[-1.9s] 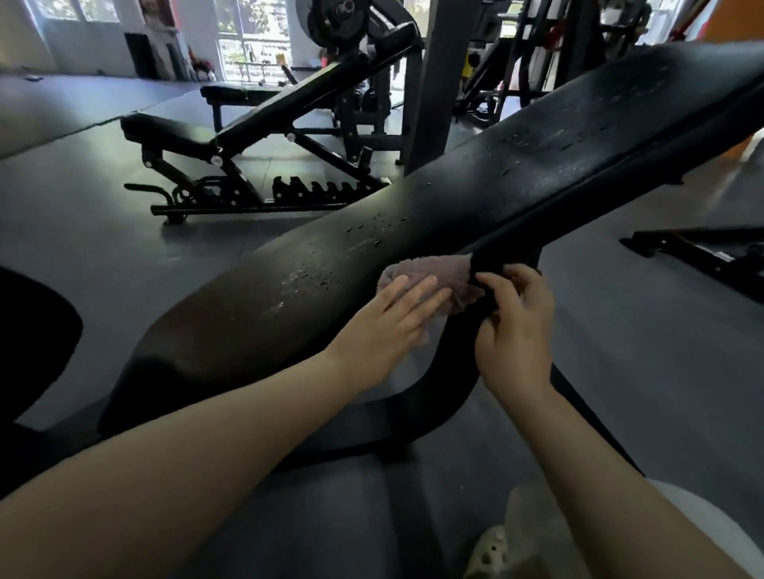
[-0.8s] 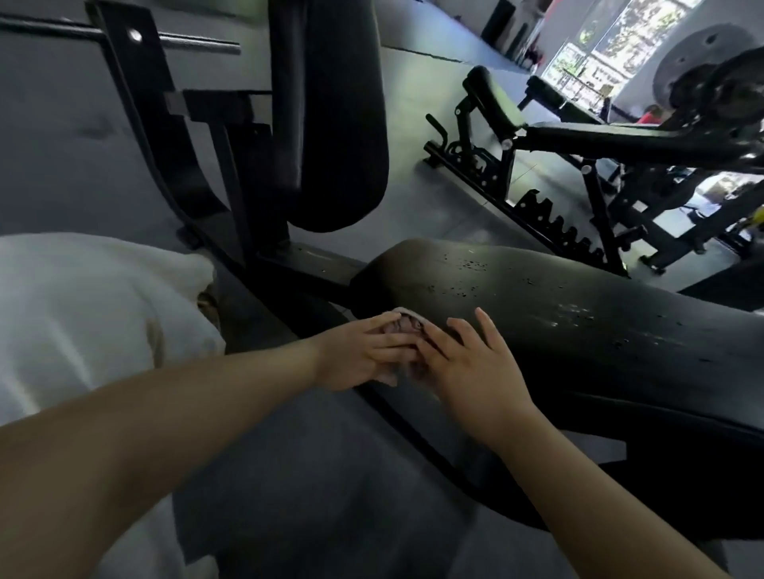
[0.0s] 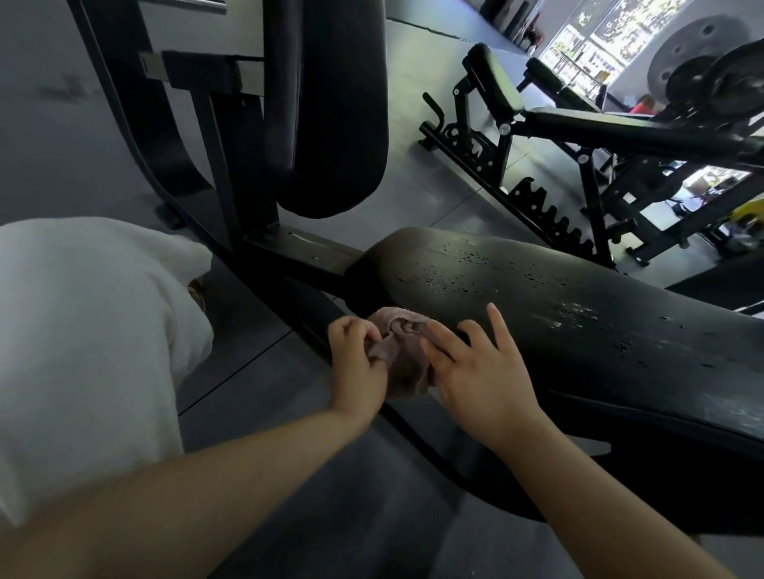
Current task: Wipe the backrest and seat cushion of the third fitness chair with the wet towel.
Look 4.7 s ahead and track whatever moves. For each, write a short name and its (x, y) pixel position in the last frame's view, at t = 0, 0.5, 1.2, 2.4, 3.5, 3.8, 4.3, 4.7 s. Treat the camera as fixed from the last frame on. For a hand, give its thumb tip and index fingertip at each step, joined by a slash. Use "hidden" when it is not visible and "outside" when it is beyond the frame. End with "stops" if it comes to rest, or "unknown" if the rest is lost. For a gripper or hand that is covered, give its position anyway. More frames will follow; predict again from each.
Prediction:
pink striped wet towel: (402, 349) (404, 341) (385, 320) (344, 267) (376, 299) (380, 293) (383, 239) (370, 231)
left hand: (371, 357)/(380, 342) (413, 341)/(413, 335) (369, 304)/(354, 304) (358, 272)/(355, 259) (384, 267)/(389, 227) (368, 286)/(382, 279) (378, 195)/(387, 197) (393, 186)/(402, 194)
right hand: (445, 371)/(435, 339) (446, 385)/(435, 344) (427, 335)/(435, 321) (422, 338)/(432, 330) (404, 269)/(405, 260) (423, 278)/(414, 260) (441, 255)/(417, 241) (398, 221)/(390, 215)

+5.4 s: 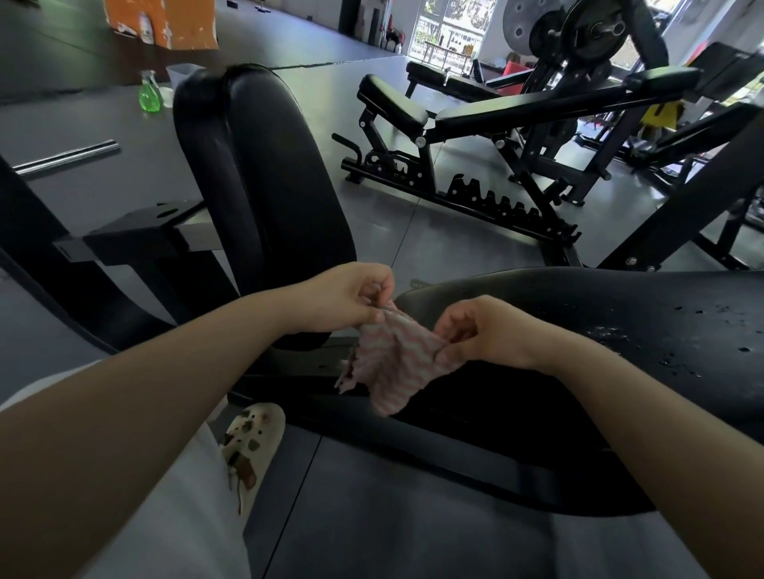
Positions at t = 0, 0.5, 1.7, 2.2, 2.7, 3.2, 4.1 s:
pink striped wet towel: (393, 359) (414, 366) (397, 373) (400, 346) (437, 368) (433, 292) (405, 350)
left hand: (381, 318)/(383, 312) (429, 370)/(397, 341) (400, 368)/(388, 337) (403, 345)/(400, 324) (465, 373)/(473, 338) (449, 288)/(446, 275) (422, 367)/(419, 330)
right hand: (433, 366)/(431, 348) (455, 369)/(452, 358) (499, 390)/(480, 368) (496, 398)/(480, 379) (486, 387)/(487, 367) (488, 392)/(492, 373) (487, 393)/(476, 366)

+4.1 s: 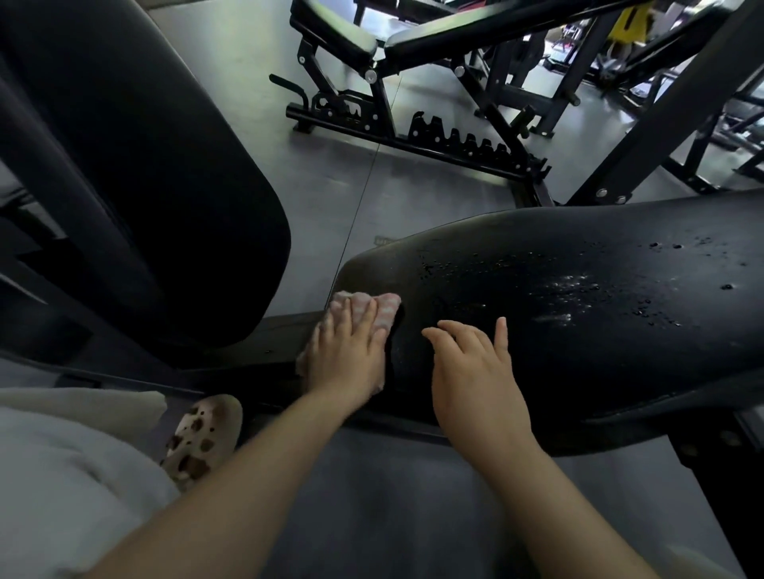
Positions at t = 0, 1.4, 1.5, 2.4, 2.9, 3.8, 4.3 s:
pink striped wet towel: (356, 325) (368, 267) (372, 263) (450, 338) (453, 346) (410, 264) (500, 226)
left hand: (377, 342)/(371, 300) (379, 259)/(368, 242) (388, 254)/(378, 237) (487, 363)/(485, 304) (392, 309)/(408, 281) (365, 330)/(373, 297) (368, 330)/(384, 319)
right hand: (445, 368)/(431, 339) (451, 376)/(447, 337) (450, 376)/(446, 337) (483, 377)/(469, 355) (398, 358)/(440, 303) (372, 287)/(391, 252) (457, 240)/(480, 213)

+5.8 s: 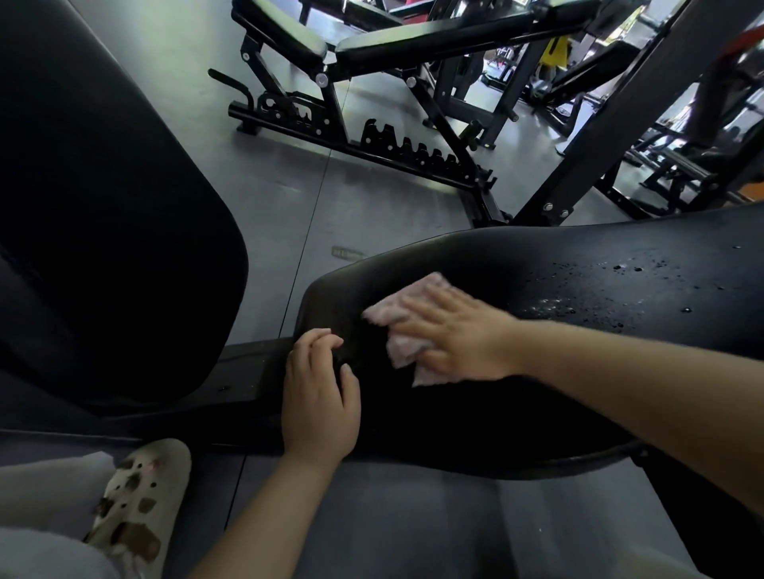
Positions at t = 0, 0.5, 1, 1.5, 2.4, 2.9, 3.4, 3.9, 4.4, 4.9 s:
pink striped wet towel: (408, 322) (383, 322) (453, 253) (396, 360) (625, 307) (609, 278) (597, 260) (576, 245) (564, 232) (557, 231)
left hand: (342, 362)/(339, 344) (343, 358)/(338, 338) (344, 364)/(358, 364) (346, 358)/(359, 352) (471, 350)/(471, 325) (505, 415)/(479, 327) (509, 416)/(481, 327) (488, 404)/(484, 327) (450, 383)/(438, 306) (452, 383)/(439, 305)
right hand: (417, 346)/(390, 309) (368, 365)/(352, 320) (417, 273)/(423, 244) (380, 403)/(366, 348) (596, 332)/(600, 288) (566, 296)/(574, 260) (549, 284)/(557, 248) (528, 270)/(536, 241) (526, 252)/(537, 224) (527, 254)/(539, 218)

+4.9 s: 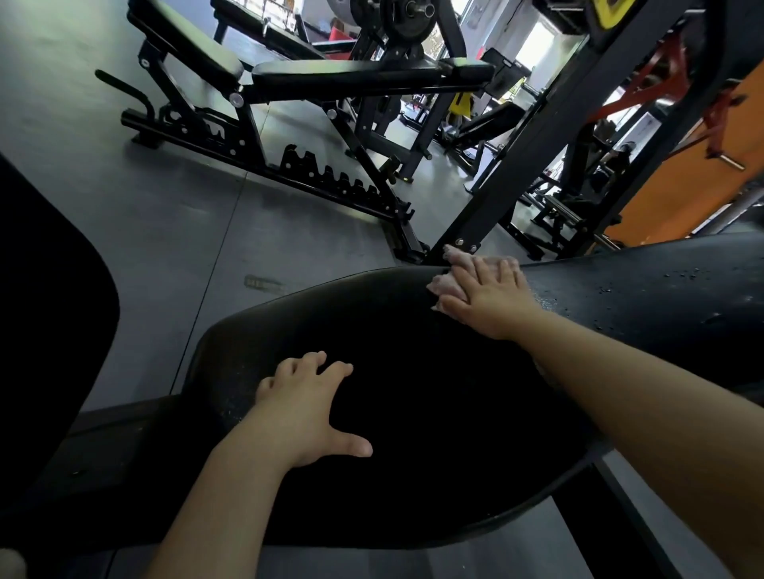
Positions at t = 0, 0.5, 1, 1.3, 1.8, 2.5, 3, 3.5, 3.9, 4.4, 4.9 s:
pink striped wet towel: (467, 273) (396, 273) (315, 366) (319, 438) (364, 455) (315, 378) (397, 448) (351, 446) (414, 429) (304, 340) (545, 429)
left hand: (368, 442)/(355, 352) (360, 419)/(344, 350) (307, 424)/(305, 370) (250, 421)/(294, 382) (262, 396)/(299, 359) (352, 386)/(336, 337) (445, 457)/(434, 392) (395, 441)/(374, 382) (457, 432)/(410, 367) (357, 335)/(293, 317) (585, 473)/(537, 378)
right hand: (441, 296)/(450, 259) (361, 294)/(371, 264) (294, 417)/(283, 361) (297, 516)/(273, 440) (374, 430)/(359, 376) (517, 437)/(502, 416) (517, 437)/(500, 420) (517, 441)/(497, 421) (553, 449)/(538, 413) (574, 424)/(567, 389) (592, 417)/(583, 376)

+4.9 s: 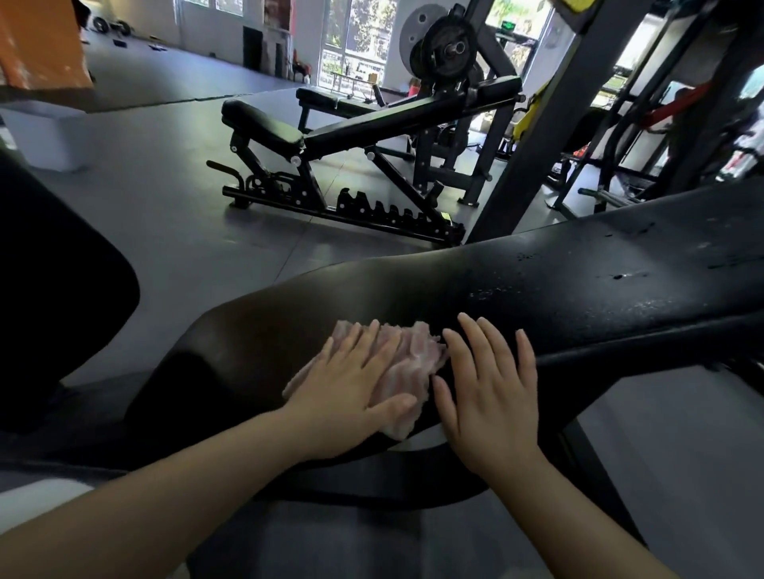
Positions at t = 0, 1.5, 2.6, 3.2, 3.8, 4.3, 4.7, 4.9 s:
pink striped wet towel: (386, 368) (411, 257) (426, 268) (300, 285) (410, 261) (479, 275) (423, 293) (426, 303)
left hand: (410, 404)/(396, 328) (433, 254)/(427, 240) (445, 273)/(448, 252) (331, 269)/(302, 269) (438, 260)/(419, 243) (500, 300)/(506, 262) (447, 306)/(453, 271) (435, 317)/(436, 281)
right hand: (438, 360)/(457, 330) (476, 339)/(486, 302) (477, 336)/(486, 299) (477, 338)/(483, 304) (477, 339)/(492, 308) (477, 336)/(500, 283) stops

